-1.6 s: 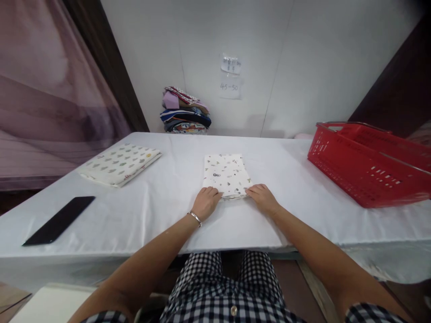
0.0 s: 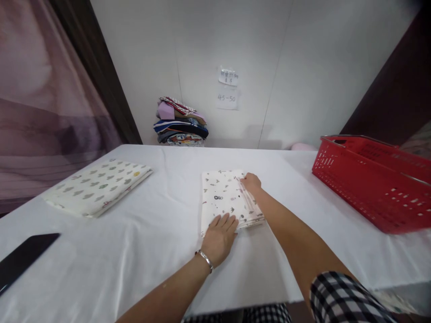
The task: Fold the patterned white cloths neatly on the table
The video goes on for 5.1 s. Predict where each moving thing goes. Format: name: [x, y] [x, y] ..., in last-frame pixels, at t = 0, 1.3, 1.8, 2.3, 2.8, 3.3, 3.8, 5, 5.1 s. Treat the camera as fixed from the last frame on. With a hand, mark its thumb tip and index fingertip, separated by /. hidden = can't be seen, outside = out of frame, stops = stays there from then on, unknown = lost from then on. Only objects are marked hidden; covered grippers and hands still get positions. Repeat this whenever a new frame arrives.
left hand: [234, 233]/[240, 222] [216, 189]/[213, 182] [215, 183]/[212, 177] [211, 178]/[208, 173] stops
right hand: [242, 180]/[244, 181] [238, 173]/[241, 175] [243, 171]/[243, 174] [242, 169]/[242, 172] [243, 169]/[244, 171] [242, 169]/[244, 173] [243, 180]/[246, 183] [243, 176]/[245, 179] [241, 173]/[245, 177]

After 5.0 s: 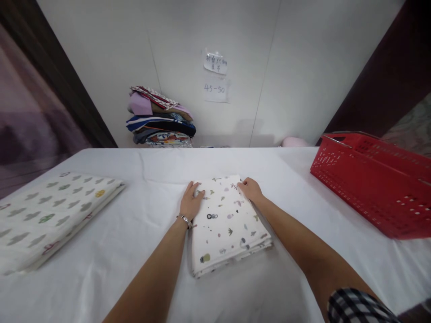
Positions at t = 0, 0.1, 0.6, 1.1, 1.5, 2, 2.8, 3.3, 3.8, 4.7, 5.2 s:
folded white cloth with small colorful prints: [226, 218] [226, 218] [226, 219] [227, 219] [227, 218] [226, 218] [227, 218] [227, 218] [226, 217] [228, 217] [207, 229]
left hand: [203, 191]/[200, 184] [203, 191]/[200, 184] [202, 191]/[198, 183] [202, 191]/[199, 184] [202, 191]/[199, 183] [202, 191]/[199, 183] [203, 193]/[200, 184] [203, 192]/[200, 184] [203, 192]/[200, 184] [209, 243]/[197, 223] [196, 261]/[192, 238]
right hand: [241, 184]/[243, 188] [238, 181]/[242, 185] [240, 175]/[240, 180] [238, 176]/[239, 178] [240, 175]/[239, 178] [213, 210]/[215, 191] [221, 189]/[230, 179] [225, 192]/[231, 180] [229, 209]/[234, 192] [258, 226]/[257, 210] [246, 235]/[243, 220]

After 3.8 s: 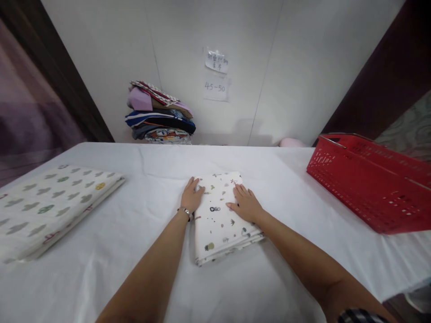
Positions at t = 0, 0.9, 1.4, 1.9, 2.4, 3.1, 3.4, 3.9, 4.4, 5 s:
folded white cloth with small colorful prints: [225, 212] [228, 211] [208, 221] [203, 214] [220, 230] [218, 229] stops
left hand: [203, 187]/[200, 179] [209, 235]/[197, 216] [197, 250]/[193, 229] [216, 275]/[226, 252] [170, 283]/[184, 258] [248, 263]/[250, 250] [265, 254]/[265, 245] stops
right hand: [228, 203]/[233, 188] [257, 220]/[255, 205] [245, 228]/[242, 214] [238, 191]/[239, 181] [269, 246]/[266, 226] [274, 254]/[267, 244] [274, 251]/[268, 243] [276, 252]/[271, 251] stops

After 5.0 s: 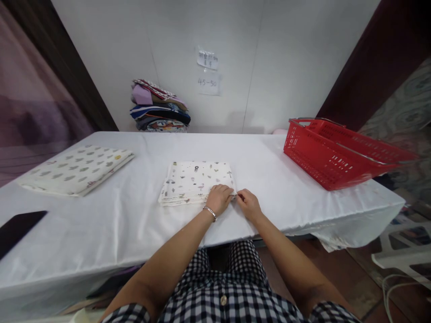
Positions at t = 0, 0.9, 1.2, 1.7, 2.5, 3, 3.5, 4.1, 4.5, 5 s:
left hand: [233, 196]/[234, 192] [230, 198]/[230, 197] [179, 198]/[181, 198] [165, 195]/[161, 202] [163, 199]/[160, 200] [169, 199]/[165, 195] [168, 207]/[174, 199] [167, 204]/[172, 200] [173, 204]/[174, 194] [196, 196]/[186, 185]
right hand: [238, 196]/[236, 197] [235, 199]/[236, 200] [235, 200]/[236, 199] [235, 200]/[236, 198] [235, 200]/[234, 197] [238, 197]/[238, 196] [236, 198]/[237, 194] [238, 197]/[238, 196] [239, 198]/[238, 195] [213, 202]/[215, 187]

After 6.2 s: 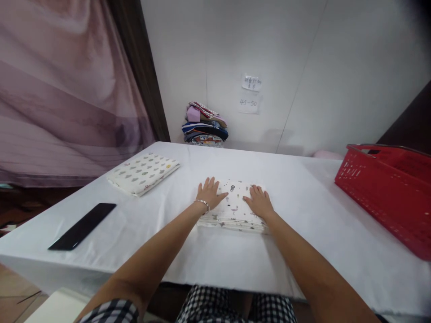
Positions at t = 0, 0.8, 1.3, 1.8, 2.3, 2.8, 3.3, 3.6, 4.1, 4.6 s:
folded white cloth with small colorful prints: [235, 203] [236, 203] [236, 202] [242, 193] stops
left hand: [225, 194]/[217, 184] [224, 190]/[216, 180] [210, 197]/[202, 196] [221, 194]/[212, 193] [226, 221]/[227, 205] [232, 218]/[233, 204] [231, 216]/[233, 205] [229, 216]/[233, 206] [218, 217]/[227, 205] [236, 216]/[239, 202]
right hand: [245, 198]/[249, 189] [248, 193]/[252, 185] [267, 212]/[274, 203] [273, 200]/[279, 194] [281, 202]/[282, 198] [282, 200]/[284, 210] [275, 205]/[283, 210] [275, 210]/[283, 213] [274, 208]/[277, 211] [278, 204]/[275, 198]

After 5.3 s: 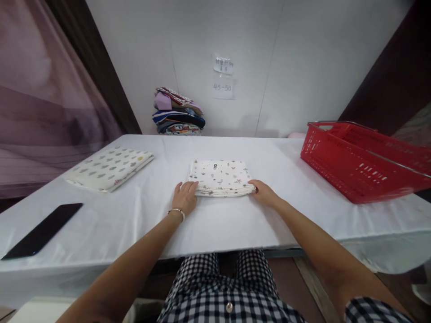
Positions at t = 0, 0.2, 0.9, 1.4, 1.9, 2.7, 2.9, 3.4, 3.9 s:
folded white cloth with small colorful prints: [220, 178] [221, 177] [224, 189] stops
left hand: [192, 195]/[198, 183] [191, 192]/[196, 181] [198, 166]/[194, 164] [208, 170]/[204, 162] [215, 179]/[210, 170] [191, 199]/[188, 208] [195, 204]/[190, 214] [195, 196]/[193, 206] [211, 186]/[204, 178]
right hand: [254, 193]/[247, 184] [253, 190]/[248, 184] [248, 164]/[248, 163] [229, 172]/[229, 163] [223, 182]/[225, 173] [228, 194]/[229, 184] [236, 197]/[237, 189] [235, 198]/[237, 190] [235, 179]/[240, 170]

